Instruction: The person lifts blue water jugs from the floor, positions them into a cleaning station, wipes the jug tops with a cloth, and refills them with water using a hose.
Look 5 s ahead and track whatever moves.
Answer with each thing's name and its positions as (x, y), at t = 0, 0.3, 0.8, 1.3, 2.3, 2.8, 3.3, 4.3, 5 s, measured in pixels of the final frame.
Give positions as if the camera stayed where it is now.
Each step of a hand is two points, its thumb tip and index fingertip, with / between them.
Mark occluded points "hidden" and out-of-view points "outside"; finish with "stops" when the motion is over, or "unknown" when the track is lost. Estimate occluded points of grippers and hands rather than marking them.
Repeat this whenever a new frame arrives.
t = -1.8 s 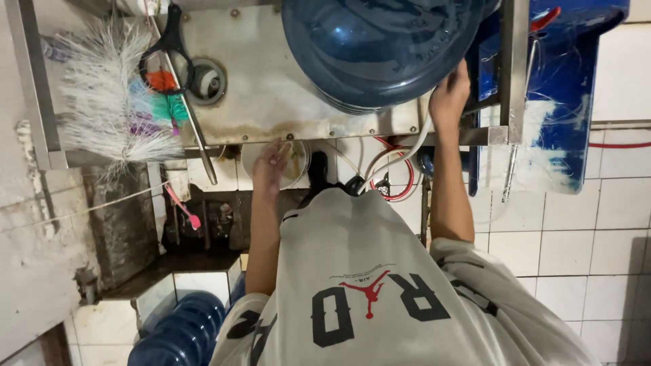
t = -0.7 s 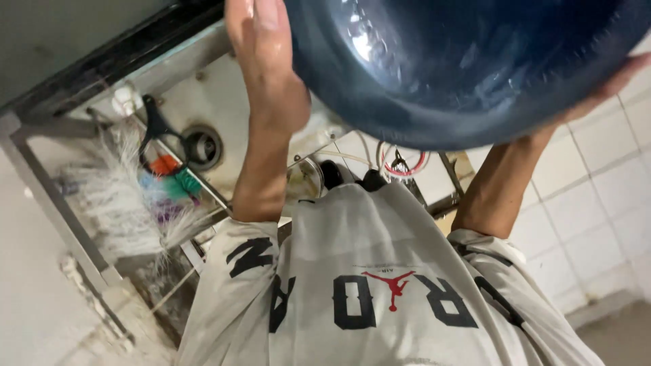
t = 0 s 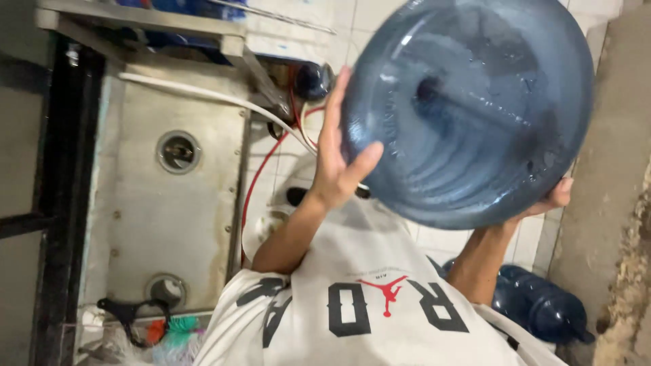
blue water jug: (466, 110) (533, 168) (546, 177) (545, 83) outside outside outside outside outside
left hand: (377, 145)/(343, 72) (467, 169)/(446, 120) (490, 173)/(483, 132) (488, 81)/(481, 50) outside outside outside outside outside
right hand: (565, 168)/(554, 127) (601, 217)/(582, 182) (581, 218)/(580, 203) (580, 127)/(575, 119) outside outside outside outside outside

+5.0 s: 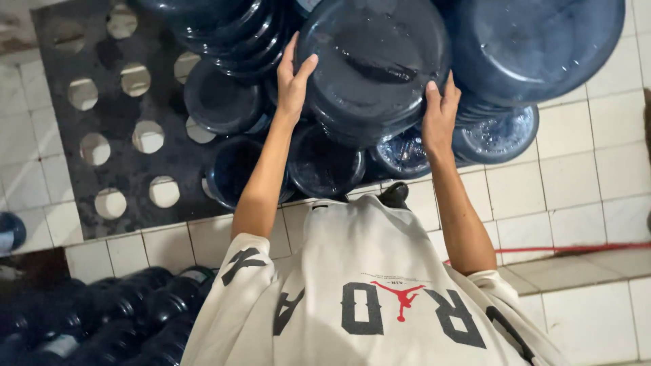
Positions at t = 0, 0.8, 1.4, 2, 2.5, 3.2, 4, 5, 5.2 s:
blue water jug: (372, 66) (513, 77) hidden hidden hidden hidden hidden hidden hidden
left hand: (313, 56)/(300, 31) (599, 203)/(616, 185) (603, 180)/(608, 167) outside outside outside outside outside outside
right hand: (433, 84)/(448, 67) (535, 240)/(536, 235) outside/(647, 282) outside outside outside outside outside outside

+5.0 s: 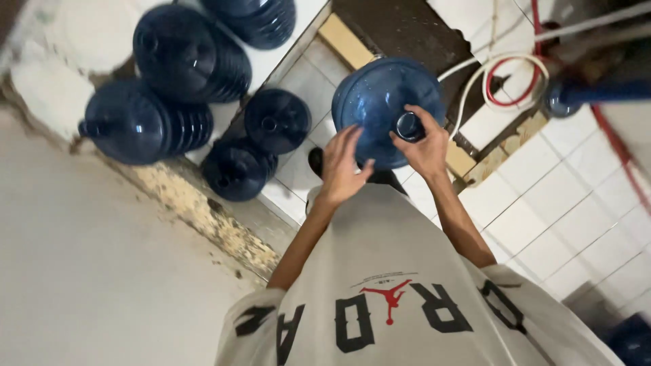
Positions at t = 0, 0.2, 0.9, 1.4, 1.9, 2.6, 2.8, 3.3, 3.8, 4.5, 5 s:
blue water jug with label: (389, 112) (411, 137) (538, 219) (559, 209) (574, 211) (539, 204) (529, 192) (566, 155) (605, 133) outside outside
left hand: (369, 162)/(359, 129) (433, 182)/(444, 142) outside outside outside outside outside outside outside outside outside
right hand: (393, 134)/(407, 108) (436, 169)/(461, 145) (564, 285)/(552, 282) (619, 286)/(589, 272) outside/(622, 283) (617, 259)/(583, 265) (612, 240)/(580, 248) outside/(637, 206) outside outside outside

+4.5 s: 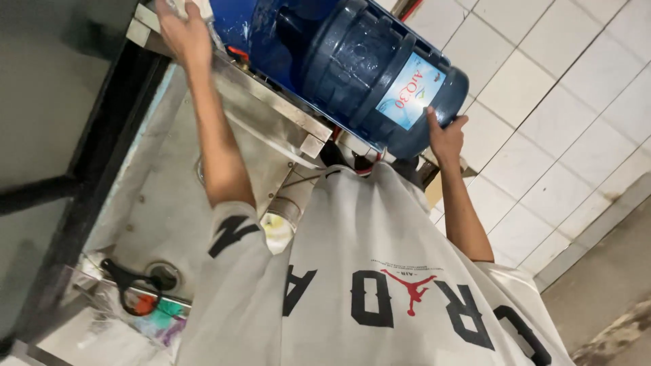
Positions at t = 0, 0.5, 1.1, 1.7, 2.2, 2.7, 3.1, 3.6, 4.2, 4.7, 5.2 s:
blue water jug with label: (378, 73) (381, 74) (378, 76) (375, 80) (375, 76) (375, 79) (377, 79) (376, 78) (382, 81) (397, 86) (453, 128)
left hand: (191, 2)/outside (220, 12)/outside (219, 8)/outside (219, 6)/outside (202, 4)/outside (204, 6)/(194, 22) (203, 7)/(198, 23) (206, 8)/(201, 25) (201, 0)/outside (329, 4)/outside (384, 79)/(389, 92)
right hand: (429, 110)/(453, 118) (428, 107)/(451, 114) (447, 74)/(464, 96) (449, 68)/(458, 88) (451, 67)/(456, 85) (451, 66)/(456, 85) (452, 66)/(455, 85) (452, 67)/(455, 86) (442, 85)/(447, 97) (445, 113)/(461, 120) (504, 173)/(526, 170)

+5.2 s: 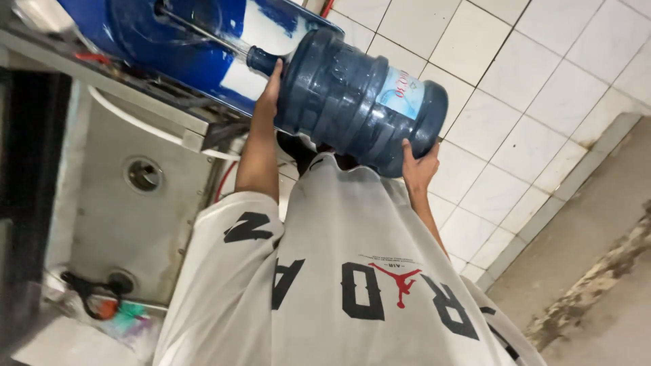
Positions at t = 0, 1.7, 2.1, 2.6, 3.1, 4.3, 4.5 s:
blue water jug with label: (356, 100) (90, 162) (48, 183) (33, 180) (72, 159) outside outside
red valve handle: (94, 58) (94, 58) (94, 58) (94, 58) (94, 58) (106, 40) (114, 50)
left hand: (278, 59)/(296, 71) (118, 181)/(129, 165) (116, 181)/(124, 167) (121, 180)/(125, 159) (164, 197)/(175, 186) (25, 273)/(5, 309) (28, 271)/outside
right hand: (406, 140)/(431, 133) (153, 202)/(80, 174) (50, 256)/outside (2, 263)/outside (73, 230)/(13, 246) (85, 24)/(107, 23) (90, 31)/(117, 37)

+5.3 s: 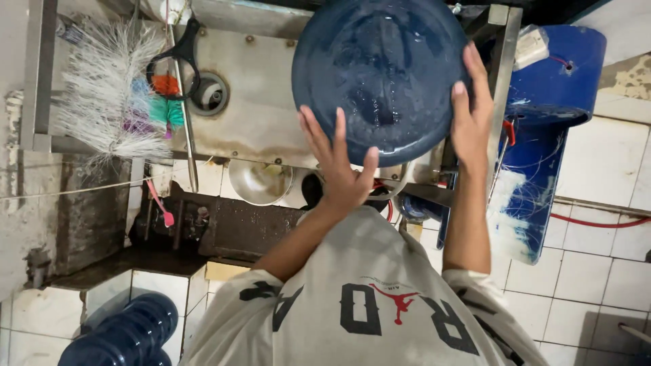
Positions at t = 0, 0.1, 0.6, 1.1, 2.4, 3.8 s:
blue water jug with label: (380, 79) (393, 78) (380, 80) (380, 78) (359, 85) (386, 97)
red valve handle: (510, 132) (510, 132) (510, 132) (510, 132) (513, 125) (518, 108)
left hand: (378, 149)/(341, 109) (359, 126)/(331, 84) (356, 149)/(315, 114) (346, 148)/(303, 118) (350, 114)/(302, 74) (283, 87)/(271, 44)
right hand: (458, 81)/(469, 48) (455, 106)/(472, 76) (437, 107)/(447, 77) (437, 132)/(453, 104) (524, 133)/(522, 121) (423, 124)/(425, 119)

